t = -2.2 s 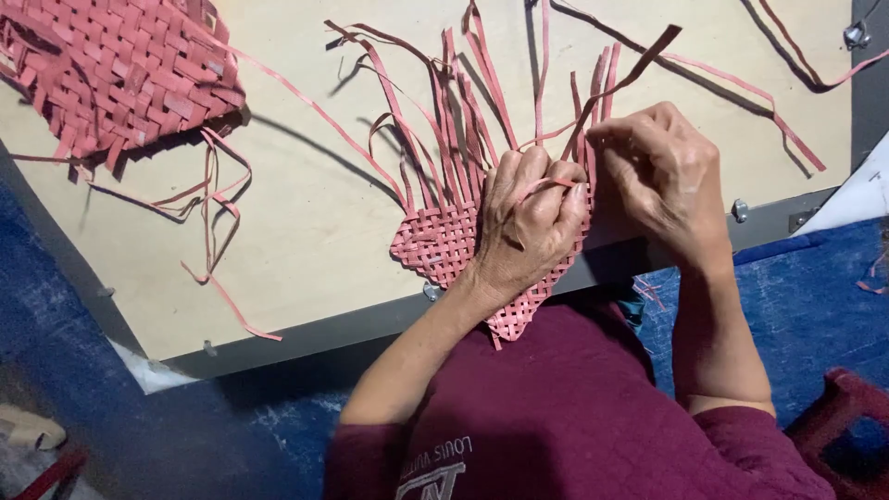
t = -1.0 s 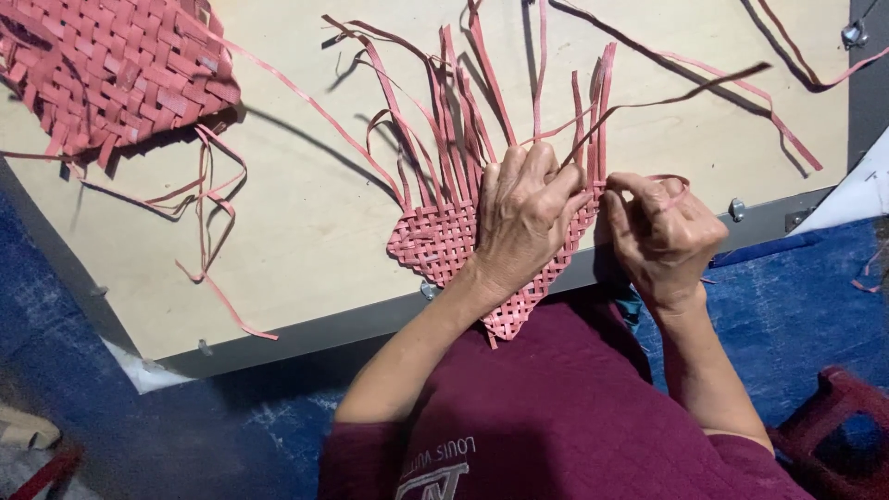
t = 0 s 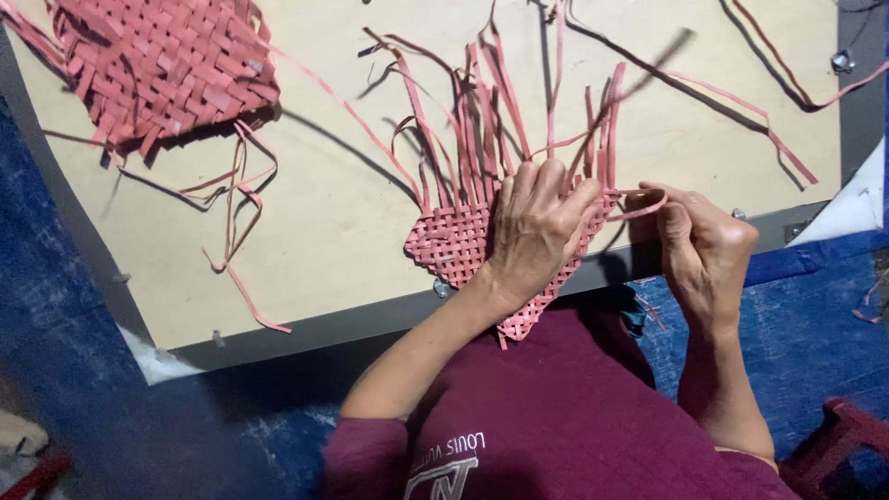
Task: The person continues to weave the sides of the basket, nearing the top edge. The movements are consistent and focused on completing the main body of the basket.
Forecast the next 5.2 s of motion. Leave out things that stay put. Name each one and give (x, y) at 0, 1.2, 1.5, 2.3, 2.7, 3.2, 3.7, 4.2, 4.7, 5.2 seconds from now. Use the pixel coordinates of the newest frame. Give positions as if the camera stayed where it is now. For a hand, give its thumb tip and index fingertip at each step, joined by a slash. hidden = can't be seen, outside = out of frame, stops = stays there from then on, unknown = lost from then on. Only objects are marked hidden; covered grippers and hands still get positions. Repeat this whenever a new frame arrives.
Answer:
small pink woven basket panel with long loose strips: (511, 247) (453, 332) (479, 322) (538, 234) (536, 228) (537, 220) (539, 221) (541, 229) (541, 221) (551, 222)
left hand: (591, 202)/(584, 191) (368, 348)/(354, 298) (360, 279)/(338, 240) (485, 191)/(489, 180) (494, 201)/(516, 168) (501, 202)/(520, 170) (502, 188)/(519, 176) (503, 194)/(518, 177) (492, 217)/(508, 201) (442, 178)/(448, 154)
right hand: (667, 200)/(644, 184) (675, 289)/(629, 233) (645, 268)/(617, 185) (582, 215)/(614, 191) (554, 211)/(560, 177) (550, 204)/(547, 178) (555, 202)/(541, 178) (567, 218)/(552, 182) (522, 192)/(506, 176) (532, 190)/(506, 174)

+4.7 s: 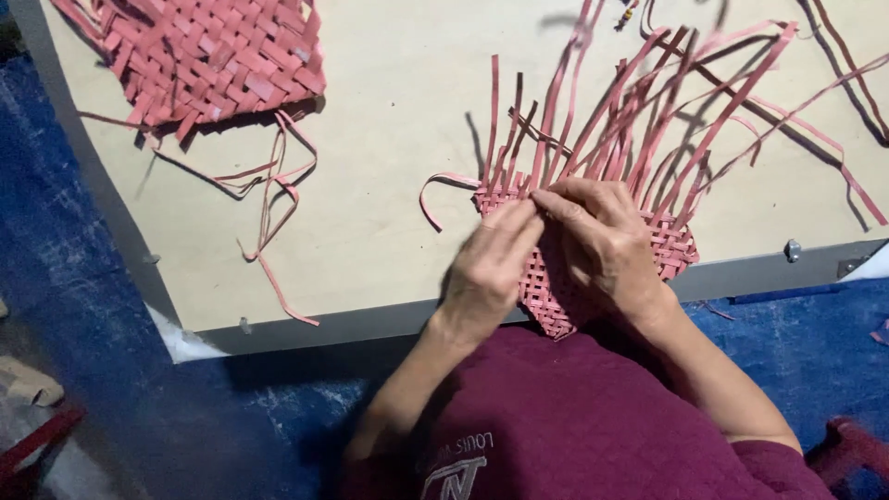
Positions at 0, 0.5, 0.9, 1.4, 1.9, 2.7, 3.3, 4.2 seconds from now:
left hand: (519, 238)/(538, 225) (471, 194)/(481, 171) (498, 215)/(486, 189) (486, 208)/(486, 182) (507, 212)/(499, 191) (489, 197)/(480, 191) (491, 189)/(492, 185) (490, 201)/(488, 182)
right hand: (555, 217)/(541, 200) (566, 217)/(541, 199) (534, 234)/(534, 195) (531, 235)/(533, 204) (523, 242)/(518, 197) (520, 238)/(515, 198) (524, 199)/(543, 206) (526, 205)/(549, 197)

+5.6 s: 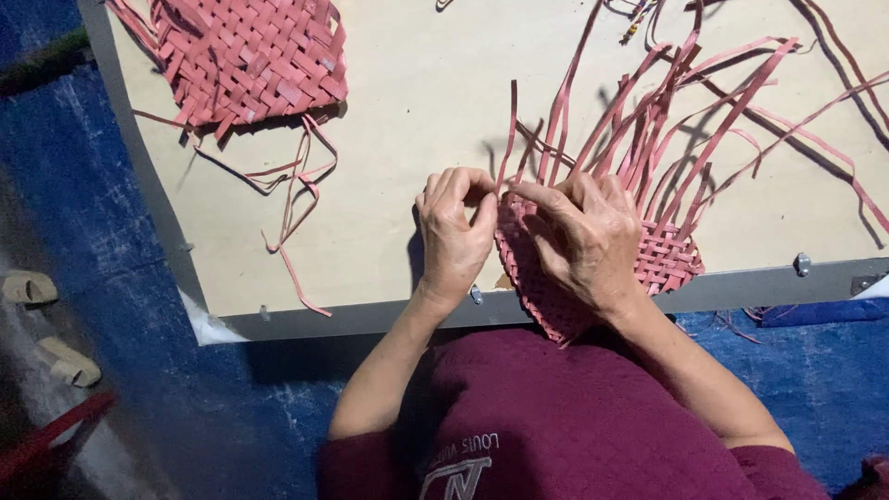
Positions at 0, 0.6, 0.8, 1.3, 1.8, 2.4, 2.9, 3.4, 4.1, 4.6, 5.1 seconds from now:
small pink woven basket panel with long loose strips: (583, 256) (581, 251) (583, 251) (583, 255) (582, 259) (582, 258) (580, 257) (576, 257) (598, 261) (598, 280) (613, 282)
left hand: (493, 200)/(490, 192) (493, 199)/(500, 202) (494, 201)/(501, 195) (497, 205)/(503, 198) (502, 202)/(506, 199) (521, 205)/(527, 198) (513, 199)/(516, 200) (513, 199)/(519, 204) (520, 216)/(526, 207) (520, 208)/(530, 202) (532, 193)/(538, 190)
right hand: (527, 219)/(515, 183) (541, 217)/(523, 199) (550, 202)/(530, 183) (547, 198)/(532, 195) (546, 232)/(541, 220) (556, 218)/(542, 198) (535, 191)/(532, 175) (550, 201)/(548, 184) (545, 235)/(547, 211) (732, 210)/(741, 186) (709, 261)/(722, 242)

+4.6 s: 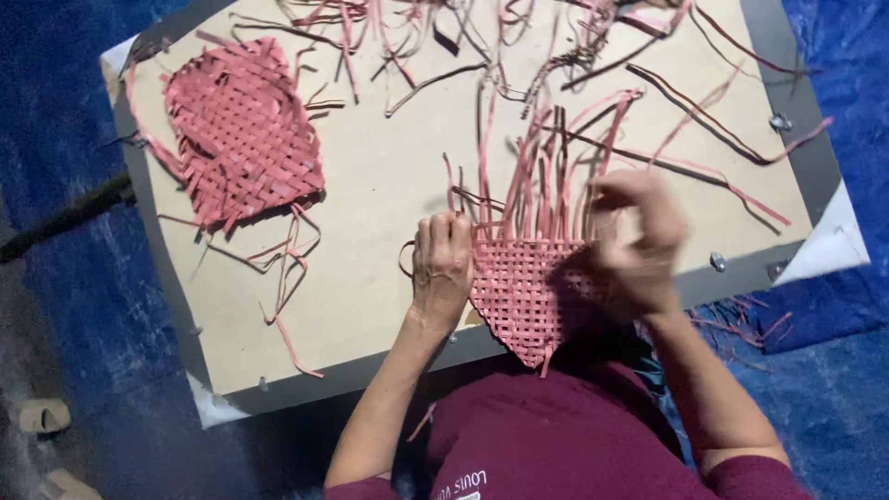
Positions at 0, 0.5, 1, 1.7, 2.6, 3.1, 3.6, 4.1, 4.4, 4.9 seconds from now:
small pink woven basket panel with long loose strips: (533, 286) (539, 281) (533, 280) (533, 278) (531, 284) (530, 284) (551, 274) stops
left hand: (459, 237)/(465, 231) (461, 222)/(465, 218) (456, 226)/(469, 214) (496, 250)/(506, 231) (477, 237)/(480, 226) (472, 234)/(477, 231) (480, 240)/(481, 229) (480, 237)/(486, 228) (477, 240)/(482, 228) (474, 242)/(481, 224)
right hand: (595, 200)/(592, 181) (607, 249)/(607, 230) (549, 262)/(544, 233) (545, 259)/(541, 230) (546, 255)/(542, 236) (550, 265)/(540, 238) (509, 242)/(499, 236) (506, 230)/(507, 234) (495, 231)/(490, 234) (499, 242)/(485, 234)

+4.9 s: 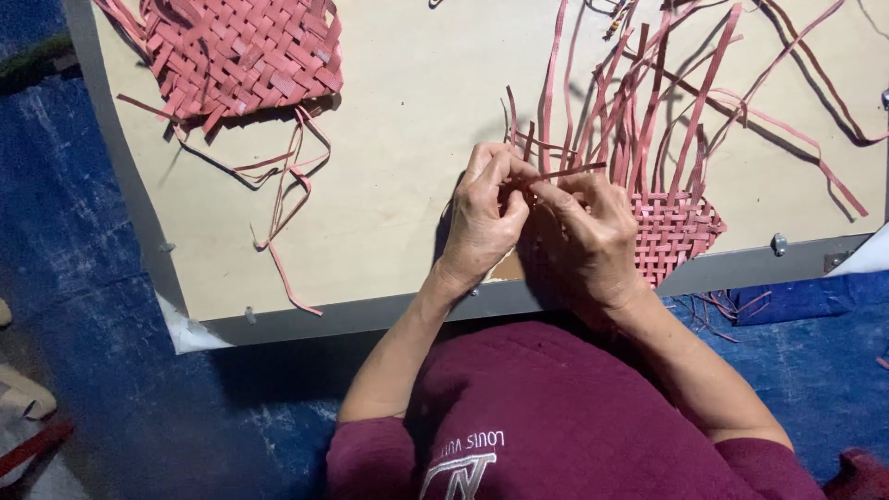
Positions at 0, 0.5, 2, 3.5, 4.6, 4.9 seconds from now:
left hand: (516, 196)/(533, 176) (513, 200)/(533, 184) (524, 226)/(516, 200) (491, 220)/(523, 194) (537, 195)/(541, 196) (538, 194)/(541, 197)
right hand: (546, 201)/(533, 188) (557, 213)/(536, 203) (562, 207)/(556, 198) (554, 216)/(540, 196) (564, 178)/(557, 175) (558, 149)/(556, 123)

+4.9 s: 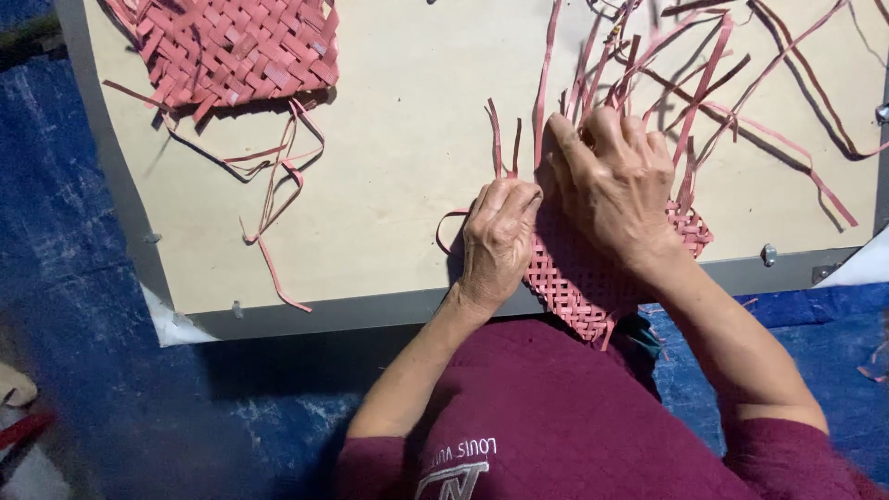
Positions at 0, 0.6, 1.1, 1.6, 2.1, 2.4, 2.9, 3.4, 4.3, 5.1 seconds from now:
left hand: (539, 196)/(541, 200) (528, 197)/(536, 192) (549, 216)/(547, 168) (545, 228)/(546, 195) (549, 225)/(544, 201) (554, 227)/(545, 205) (553, 223)/(542, 209) (533, 210)/(560, 206) (540, 216)/(557, 213) (556, 210)/(553, 211)
right hand: (560, 152)/(559, 125) (564, 168)/(583, 171) (551, 245)/(547, 237) (579, 207)/(568, 198) (578, 203)/(566, 198) (577, 206)/(562, 200) (590, 210)/(582, 204) (599, 235)/(605, 210) (599, 180)/(595, 168) (584, 260)/(585, 256)

